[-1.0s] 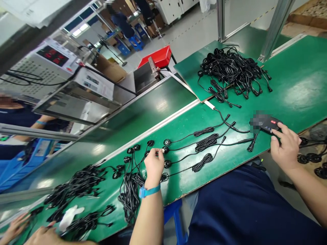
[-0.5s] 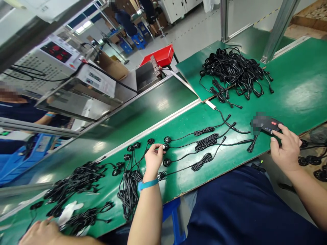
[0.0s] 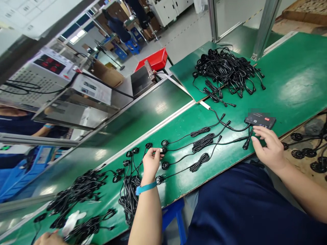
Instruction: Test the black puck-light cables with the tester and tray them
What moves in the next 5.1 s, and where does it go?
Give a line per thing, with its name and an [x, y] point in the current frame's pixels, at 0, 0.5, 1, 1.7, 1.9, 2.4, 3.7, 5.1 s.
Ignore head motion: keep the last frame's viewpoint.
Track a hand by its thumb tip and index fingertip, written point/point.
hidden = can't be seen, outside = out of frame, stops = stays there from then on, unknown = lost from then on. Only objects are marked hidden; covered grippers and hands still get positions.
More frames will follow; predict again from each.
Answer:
left hand: [160, 149]/[160, 151] [167, 147]/[164, 146] [237, 144]/[234, 147] [233, 133]/[232, 134] [236, 136]/[236, 136] [241, 136]/[240, 140] unknown
right hand: [253, 138]/[254, 131] [242, 139]/[240, 137] [244, 137]/[243, 139] [245, 133]/[242, 133] [245, 134]/[241, 134] [246, 135]/[241, 135] [265, 137]/[268, 128] [266, 134]/[267, 128]

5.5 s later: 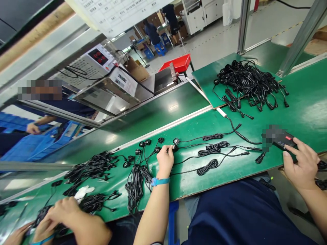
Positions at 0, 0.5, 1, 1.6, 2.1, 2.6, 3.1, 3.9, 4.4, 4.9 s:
small white-taped black test piece: [173, 147] [171, 141] [174, 139] [176, 141] stops
left hand: [171, 147]/[172, 148] [171, 141]/[172, 142] [174, 139]/[175, 141] [244, 153]/[241, 146] [244, 146]/[240, 144] [242, 134]/[239, 135] [251, 147]/[250, 147] [250, 148]/[249, 151] unknown
right hand: [282, 153]/[284, 147] [283, 153]/[285, 147] [283, 153]/[285, 147] [257, 153]/[255, 147] [258, 147]/[254, 146] [257, 146]/[255, 145] [258, 148]/[252, 146] [255, 149]/[250, 147] [284, 154]/[285, 149] [283, 156]/[284, 149]

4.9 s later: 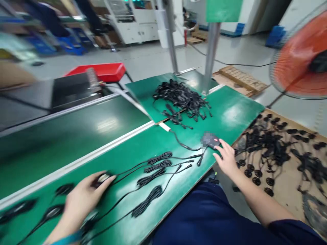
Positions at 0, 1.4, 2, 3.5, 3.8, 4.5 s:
black puck-light cable: [159, 158] [159, 158] [159, 158] [159, 158] [156, 162] [155, 207]
black puck-light cable: [158, 166] [158, 166] [158, 166] [158, 166] [155, 169] [152, 215]
black puck-light cable: [151, 178] [151, 178] [151, 178] [151, 178] [151, 178] [153, 215]
black puck-light cable: [147, 201] [147, 201] [147, 201] [147, 201] [147, 201] [150, 224]
small white-taped black test piece: [104, 178] [106, 181] hidden [135, 160] stops
left hand: [115, 173]/[109, 175] [101, 181]/[103, 182] [124, 162]/[127, 163] unknown

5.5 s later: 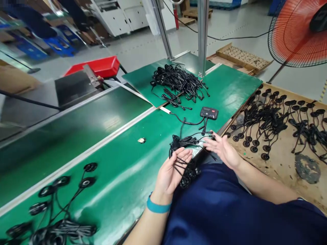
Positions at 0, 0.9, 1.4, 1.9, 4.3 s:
black puck-light cable: [183, 142] [249, 137] [311, 134] [282, 125] hidden
black puck-light cable: [181, 144] [192, 142] [187, 142] [188, 142] [291, 133]
black puck-light cable: [179, 146] [189, 146] [185, 146] [188, 145] hidden
black puck-light cable: [177, 149] [191, 149] [188, 149] [192, 147] hidden
left hand: [178, 151]/[184, 149] [194, 156]/[200, 156] [188, 157]/[195, 152] [187, 154]/[197, 149] unknown
right hand: [224, 133]/[210, 132] [286, 139]/[282, 144] [289, 143]/[293, 149] [264, 139]/[264, 140] [278, 158]/[279, 162]

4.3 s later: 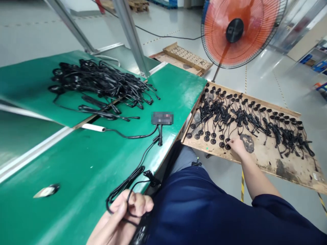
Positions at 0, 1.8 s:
right hand: [230, 142]/[231, 145] [235, 140]/[238, 142]

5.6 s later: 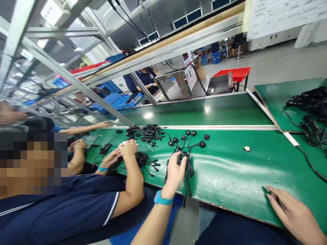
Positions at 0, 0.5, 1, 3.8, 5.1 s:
bunch of black puck-light cables: [180, 163] [173, 168] [171, 169] [177, 165] [250, 191]
left hand: [188, 160]/[186, 155] [181, 157]/[174, 156] [175, 153]/[174, 155] [185, 140]/[182, 144] [225, 155]/[222, 159]

